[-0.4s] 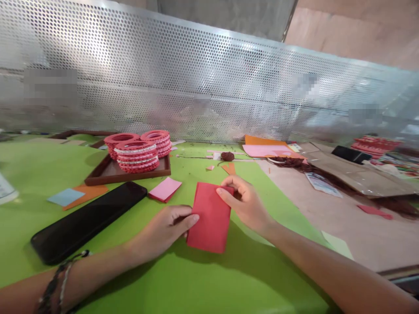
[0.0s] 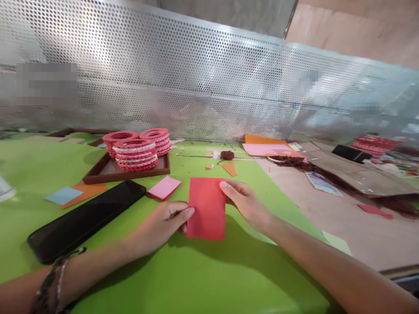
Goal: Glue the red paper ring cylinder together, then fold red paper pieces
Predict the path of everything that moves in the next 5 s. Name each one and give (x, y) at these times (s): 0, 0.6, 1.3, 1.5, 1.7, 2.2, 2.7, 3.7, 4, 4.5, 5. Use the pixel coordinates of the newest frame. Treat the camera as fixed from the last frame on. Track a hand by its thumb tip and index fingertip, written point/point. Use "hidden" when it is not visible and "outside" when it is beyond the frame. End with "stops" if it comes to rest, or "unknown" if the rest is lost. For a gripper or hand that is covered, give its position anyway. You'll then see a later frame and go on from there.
red paper sheet: (206, 208) (205, 204) (204, 235) (202, 265) (198, 249) (196, 241) (201, 219) (205, 196) (198, 206) (205, 216) (194, 224)
left hand: (198, 210)/(185, 230) (197, 208)/(185, 228) (196, 210)/(195, 222) (200, 227)/(196, 236) (197, 215)/(185, 233) (193, 209)/(178, 234) (189, 202)/(185, 217) (190, 199)/(182, 213) (192, 203)/(181, 215) (198, 205)/(196, 219) (193, 194)/(176, 220)
right hand: (216, 184)/(215, 195) (216, 186)/(221, 206) (203, 212)/(222, 228) (199, 237)/(226, 243) (201, 223)/(227, 233) (206, 206)/(205, 212) (227, 185)/(224, 186) (219, 185)/(217, 191) (198, 227)/(200, 184) (227, 186)/(221, 176) (189, 232)/(199, 186)

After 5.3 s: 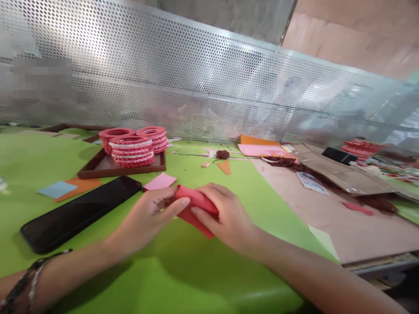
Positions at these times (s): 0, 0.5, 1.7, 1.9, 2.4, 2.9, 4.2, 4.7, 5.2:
red paper sheet: (196, 208) (192, 223) (198, 213) (195, 202) (191, 201) (203, 196) (202, 197) (202, 201) (198, 205)
small pink paper square: hidden hidden hidden hidden hidden hidden (39, 176) (61, 171) hidden
left hand: (188, 197)/(185, 208) (187, 198)/(184, 209) (184, 200)/(189, 200) (168, 179)/(163, 187) (181, 186)/(179, 199) (187, 195)/(176, 210) (104, 152)/(99, 163) (80, 169)/(77, 165) (36, 173)/(60, 173)
right hand: (193, 207)/(194, 202) (194, 209)/(201, 217) (195, 202)/(201, 209) (204, 191)/(204, 200) (212, 183)/(211, 191) (217, 177)/(216, 186) (208, 189)/(203, 191) (208, 192)/(201, 194) (207, 194)/(200, 197)

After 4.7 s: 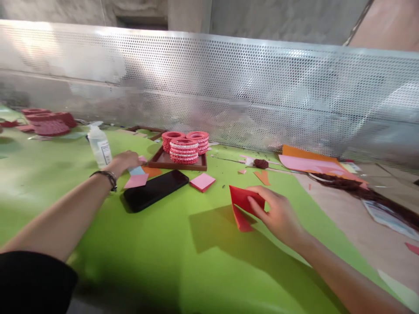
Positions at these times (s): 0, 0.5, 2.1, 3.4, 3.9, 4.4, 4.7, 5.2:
red paper sheet: (244, 204) (240, 207) (238, 196) (239, 199) (241, 200) (240, 202) (240, 201) (242, 196)
black smartphone: (156, 190) (156, 190) (156, 190) (156, 190) (156, 190) (160, 190) (180, 181) (189, 179)
small pink paper square: (141, 160) hidden (206, 181) (213, 180) (214, 181) (214, 181) (214, 181) hidden
small pink paper square: (136, 181) (136, 181) (204, 183) (212, 181) (214, 183) (214, 183) (214, 183) hidden
left hand: (150, 160)/(148, 157) (131, 159)/(140, 161) (204, 187)/(213, 184) (208, 189)/(210, 173) (208, 186)/(216, 169) (176, 183)/(176, 170) (190, 178)/(186, 163) (217, 189)/(219, 187)
right hand: (250, 197)/(243, 197) (249, 199)/(242, 200) (256, 190)/(250, 184) (255, 191)/(248, 185) (255, 191)/(247, 188) (255, 191)/(247, 188) (254, 191)/(247, 185) (257, 189)/(249, 181)

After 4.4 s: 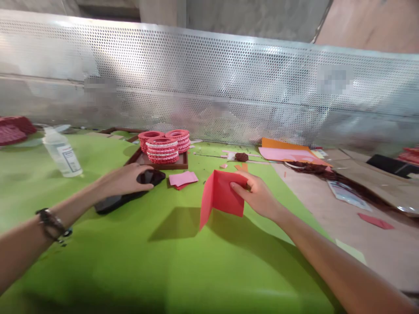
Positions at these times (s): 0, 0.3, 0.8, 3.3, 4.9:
red paper sheet: (219, 194) (219, 194) (221, 189) (235, 169) (227, 195)
black smartphone: (130, 192) (151, 180) (160, 177) hidden (132, 187)
left hand: (155, 183)/(156, 170) (169, 177)/(166, 162) (198, 184)/(201, 183) unknown
right hand: (232, 183)/(225, 180) (231, 182)/(225, 178) (234, 180)/(227, 174) (270, 150)/(273, 169) (231, 181)/(233, 173)

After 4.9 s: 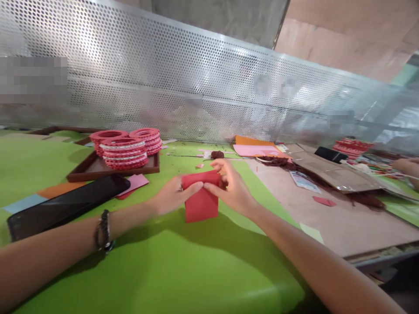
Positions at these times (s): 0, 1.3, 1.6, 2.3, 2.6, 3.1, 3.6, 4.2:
red paper sheet: (202, 198) (201, 187) (209, 204) (201, 228) (196, 209) (203, 202) (206, 197) (207, 189)
left hand: (204, 183)/(205, 192) (205, 194)/(192, 205) (207, 213)/(192, 218) unknown
right hand: (205, 183)/(207, 173) (215, 171)/(211, 170) (220, 169)/(206, 166) (198, 218)/(184, 210) (200, 193)/(205, 194) (203, 186)/(209, 187) (206, 182)/(208, 183) (212, 172)/(217, 185)

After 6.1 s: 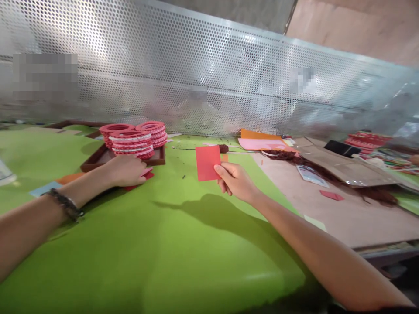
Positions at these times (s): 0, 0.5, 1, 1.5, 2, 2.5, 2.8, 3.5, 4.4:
red paper sheet: (208, 163) (211, 161) (187, 177) (182, 184) (176, 183) (186, 202) (184, 201) (186, 196) (196, 176)
stack of pink and red paper squares: (141, 177) (147, 163) (166, 173) (177, 189) (172, 187) (178, 204) (178, 203) (181, 200) (177, 200)
left hand: (146, 175)/(136, 180) (152, 160)/(155, 170) (167, 153)/(186, 162) (187, 177)/(197, 173) (182, 173)/(192, 171) (196, 190)/(196, 187) (196, 189)/(195, 187) (188, 174)/(204, 183) (194, 179)/(201, 191)
right hand: (213, 168)/(221, 180) (214, 164)/(224, 178) (191, 179)/(198, 194) (187, 187)/(202, 205) (191, 185)/(199, 197) (176, 222)/(174, 171) (175, 233)/(175, 171) (195, 182)/(195, 182) (205, 169)/(206, 181)

